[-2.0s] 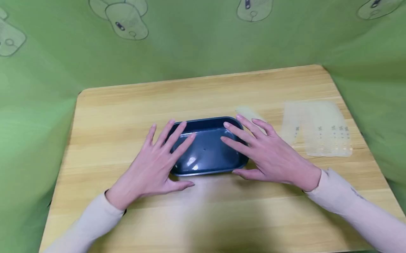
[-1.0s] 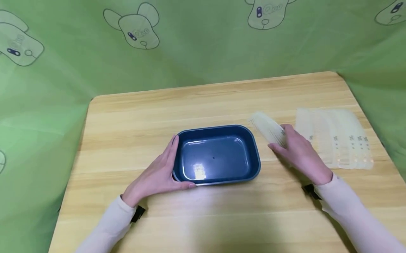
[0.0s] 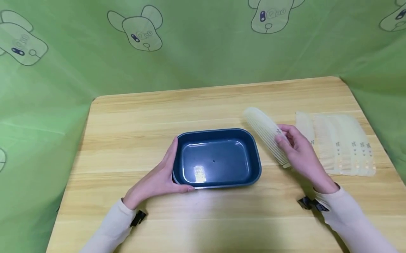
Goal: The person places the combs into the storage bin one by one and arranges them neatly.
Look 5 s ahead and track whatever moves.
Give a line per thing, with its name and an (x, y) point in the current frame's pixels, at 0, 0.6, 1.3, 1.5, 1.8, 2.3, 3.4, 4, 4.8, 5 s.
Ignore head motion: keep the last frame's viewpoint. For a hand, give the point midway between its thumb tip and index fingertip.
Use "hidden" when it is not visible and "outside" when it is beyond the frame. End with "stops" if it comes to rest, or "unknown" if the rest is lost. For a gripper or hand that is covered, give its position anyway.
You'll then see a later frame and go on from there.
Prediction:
translucent cream comb: (270, 136) (243, 143) (225, 152) (220, 155) (215, 163) (214, 170) stops
right hand: (285, 132) (262, 139) (242, 147) (237, 149) (230, 156) (226, 161) (226, 165) (227, 161) (247, 142) (253, 139)

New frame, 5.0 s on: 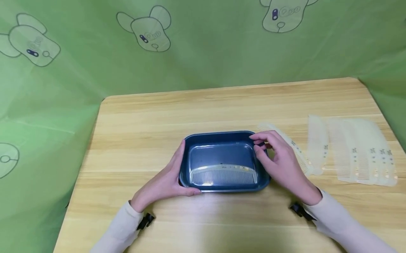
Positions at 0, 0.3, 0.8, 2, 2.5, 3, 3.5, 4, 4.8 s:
translucent cream comb: (290, 144) (290, 144) (290, 144) (289, 144) (289, 144) (286, 149) (283, 142) (271, 142) (242, 149)
right hand: (262, 143) (265, 142) (278, 139) (296, 144) (296, 143) (298, 140) (296, 136) (286, 136) (259, 141)

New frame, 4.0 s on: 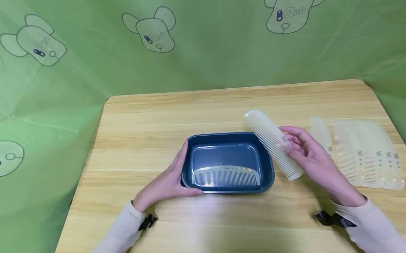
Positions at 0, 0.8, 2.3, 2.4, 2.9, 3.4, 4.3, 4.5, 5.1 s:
translucent cream comb: (275, 143) (245, 150) (224, 173) (223, 174) (224, 176) stops
right hand: (290, 137) (262, 142) (235, 164) (234, 165) (233, 167) (234, 164) (254, 148) (259, 145) (288, 137)

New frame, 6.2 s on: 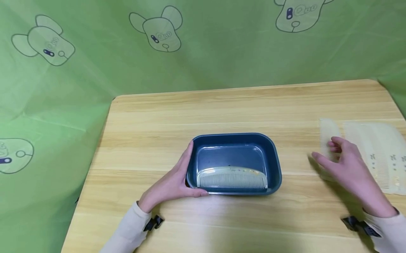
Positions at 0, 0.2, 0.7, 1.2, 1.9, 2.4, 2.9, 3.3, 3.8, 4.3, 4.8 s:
translucent cream comb: (331, 147) (331, 147) (326, 148) (323, 147) (306, 145) (295, 143) (278, 151) (263, 155) (249, 158) (238, 162) (231, 171)
right hand: (330, 144) (333, 147) (338, 149) (337, 143) (324, 143) (312, 141) (297, 146) (282, 149) (267, 152) (256, 154) (248, 162)

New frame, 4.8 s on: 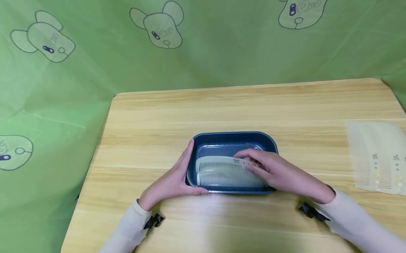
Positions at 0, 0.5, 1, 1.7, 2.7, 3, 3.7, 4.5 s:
right hand: (249, 161) (245, 166) (246, 167) (244, 168) (262, 156) (273, 151) (307, 141) (333, 141)

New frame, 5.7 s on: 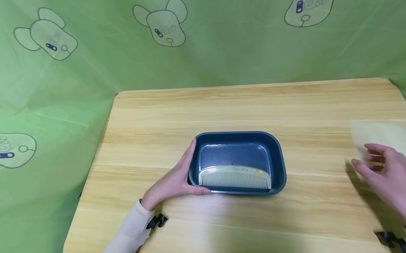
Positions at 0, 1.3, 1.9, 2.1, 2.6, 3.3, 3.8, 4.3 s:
translucent cream comb: (367, 148) (365, 150) (356, 147) (354, 148) (344, 143) (324, 136) (302, 141) (281, 147)
right hand: (366, 153) (379, 156) (372, 155) (369, 151) (363, 143) (343, 138) (324, 142) (306, 147)

